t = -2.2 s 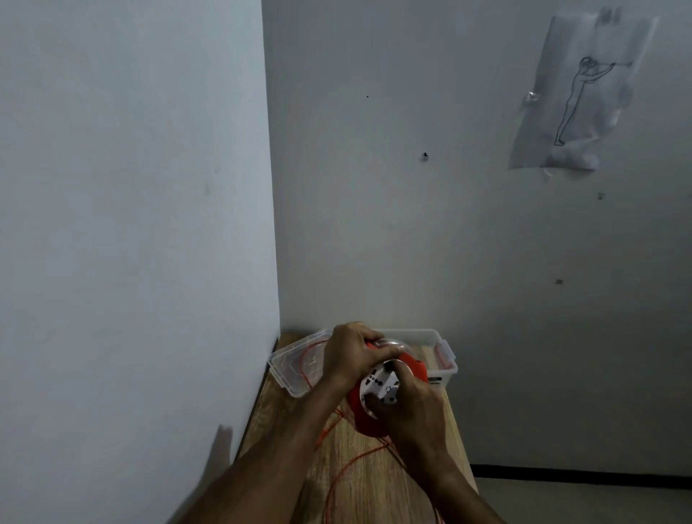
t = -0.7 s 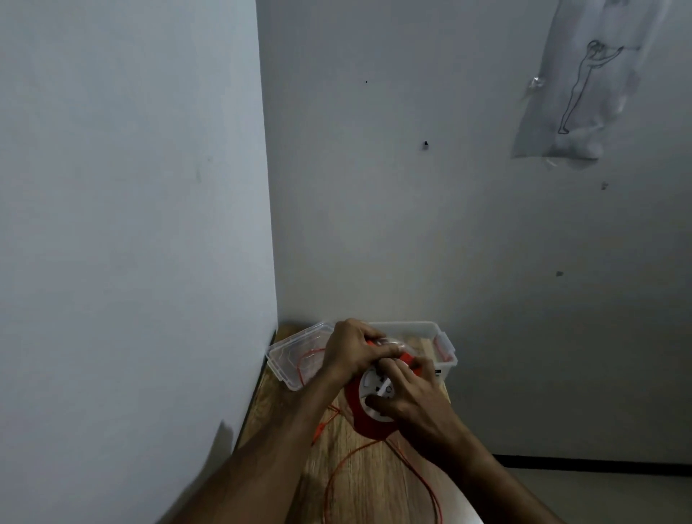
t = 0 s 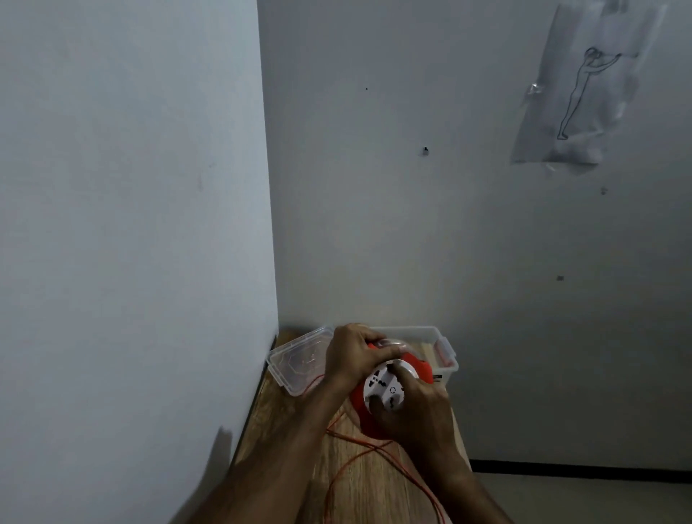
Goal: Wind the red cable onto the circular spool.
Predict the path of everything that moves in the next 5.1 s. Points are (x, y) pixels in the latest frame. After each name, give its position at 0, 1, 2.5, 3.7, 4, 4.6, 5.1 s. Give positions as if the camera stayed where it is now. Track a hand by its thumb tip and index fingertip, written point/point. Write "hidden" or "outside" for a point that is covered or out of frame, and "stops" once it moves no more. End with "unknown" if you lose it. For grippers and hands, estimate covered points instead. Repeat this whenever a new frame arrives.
right hand: (369, 400)/(387, 368) (387, 429)/(372, 407) (376, 416)/(375, 394) (371, 386)/(398, 369) (386, 373)/(391, 393) (389, 428)/(373, 407) (370, 417)/(375, 370)

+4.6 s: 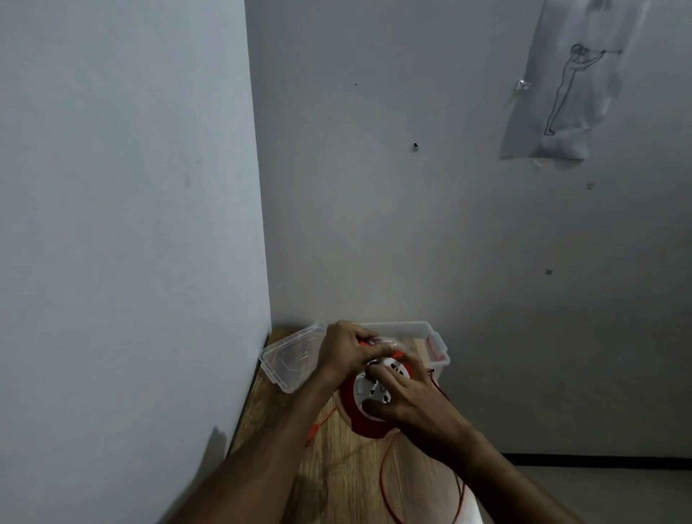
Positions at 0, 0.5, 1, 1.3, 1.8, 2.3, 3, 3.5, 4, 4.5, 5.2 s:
right hand: (381, 421)/(365, 401) (362, 411)/(366, 365) (373, 368)/(401, 372) (365, 376)/(377, 373) (387, 415)/(366, 398) (370, 400)/(367, 364) (377, 360)/(388, 373) (382, 416)/(365, 395) (378, 401)/(361, 383) (368, 399)/(375, 366) (369, 372)/(396, 367)

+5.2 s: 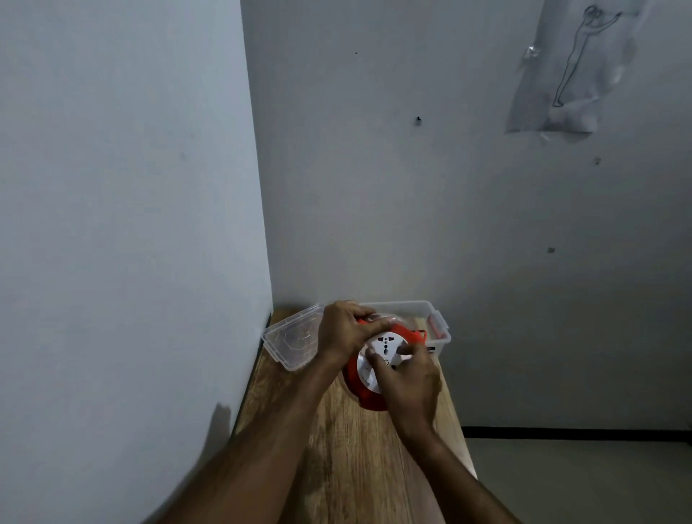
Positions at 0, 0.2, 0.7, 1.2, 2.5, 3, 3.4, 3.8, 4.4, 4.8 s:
right hand: (371, 348)/(398, 343) (371, 382)/(366, 359) (372, 398)/(363, 343) (362, 369)/(375, 335) (370, 394)/(369, 346) (357, 360)/(379, 328) (357, 362)/(371, 338) (389, 388)/(361, 346) (359, 378)/(363, 345) (357, 370)/(370, 337)

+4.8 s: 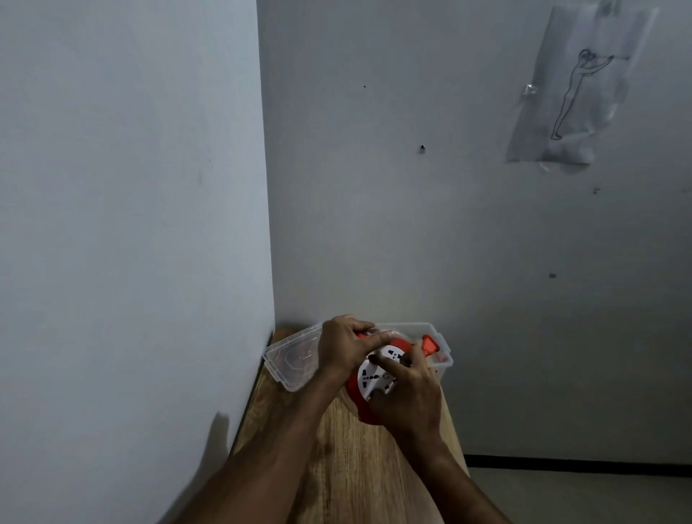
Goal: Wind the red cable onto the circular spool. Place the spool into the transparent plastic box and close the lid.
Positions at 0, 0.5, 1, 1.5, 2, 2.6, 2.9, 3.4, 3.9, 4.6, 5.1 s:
red and white extension cable reel: (383, 376) (378, 376) (373, 383) (342, 409) (291, 474) outside outside outside stops
left hand: (396, 332)/(376, 327) (391, 333)/(374, 327) (384, 339)/(368, 336) (334, 366)/(328, 376) (273, 434)/(274, 453) (240, 488)/(244, 489) (241, 490)/(242, 488) (241, 460)/(248, 469) (325, 369)/(322, 359) (363, 327)/(361, 334) (364, 336)/(367, 340)
right hand: (360, 393)/(373, 359) (368, 398)/(377, 362) (373, 406)/(390, 360) (354, 390)/(388, 364) (301, 450)/(313, 429) (282, 500)/(292, 473) (280, 502)/(291, 475) (296, 483)/(307, 458) (381, 397)/(389, 376) (441, 335)/(455, 331) (439, 334)/(436, 338)

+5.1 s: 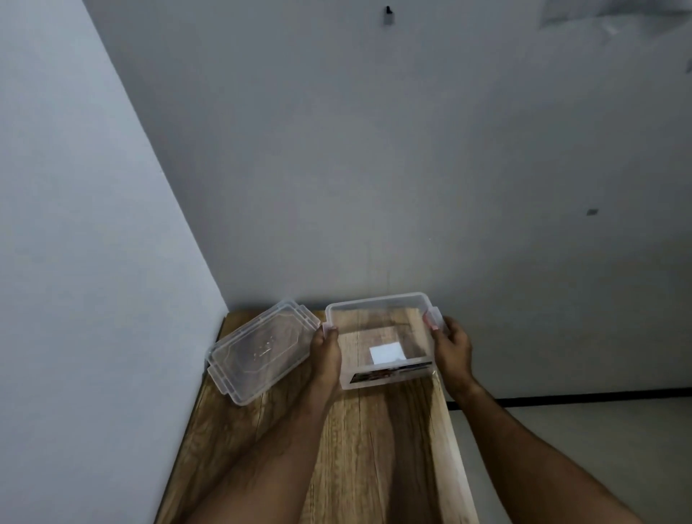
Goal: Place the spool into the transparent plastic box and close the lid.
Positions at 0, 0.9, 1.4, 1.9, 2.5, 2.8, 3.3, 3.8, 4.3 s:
red and white extension cable reel: outside outside outside outside outside outside outside (373, 514) outside
transparent plastic box: (383, 340) (380, 444) outside outside stops
left hand: (330, 327)/(336, 328) (312, 438)/(311, 424) outside outside outside outside outside outside/(312, 483) outside/(345, 495)
right hand: (431, 317)/(428, 320) (456, 441)/(448, 438) outside outside/(428, 515) outside outside outside/(199, 499) outside/(423, 499) outside

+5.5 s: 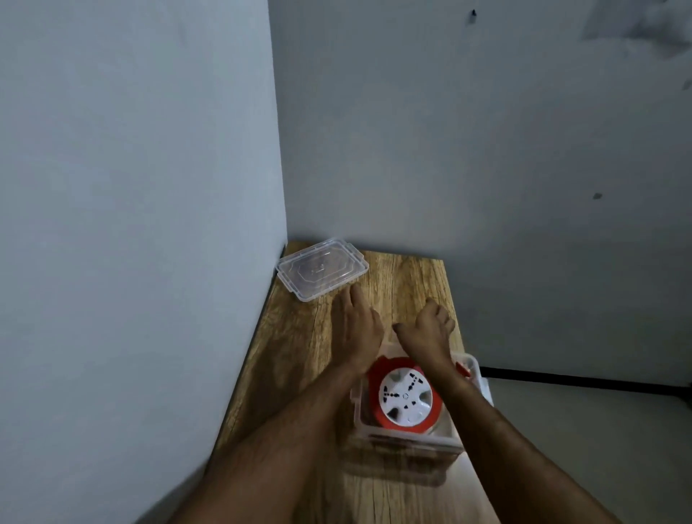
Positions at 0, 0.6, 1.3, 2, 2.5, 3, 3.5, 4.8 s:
transparent plastic lid: (321, 268) (322, 262) (320, 274) (328, 269) (368, 273) (405, 304) (429, 316) (418, 372)
left hand: (371, 307)/(362, 283) (304, 257)/(286, 249) (299, 264)/(274, 259) (300, 257)/(282, 251) (329, 254)/(315, 246) (365, 291)/(357, 274) (359, 315)/(361, 294) (366, 368)/(353, 386)
right hand: (398, 326)/(425, 302) (357, 250)/(374, 234) (344, 251)/(352, 247) (356, 244)/(359, 252) (408, 264)/(410, 260) (481, 323)/(469, 300) (499, 344)/(496, 323) (489, 375)/(484, 381)

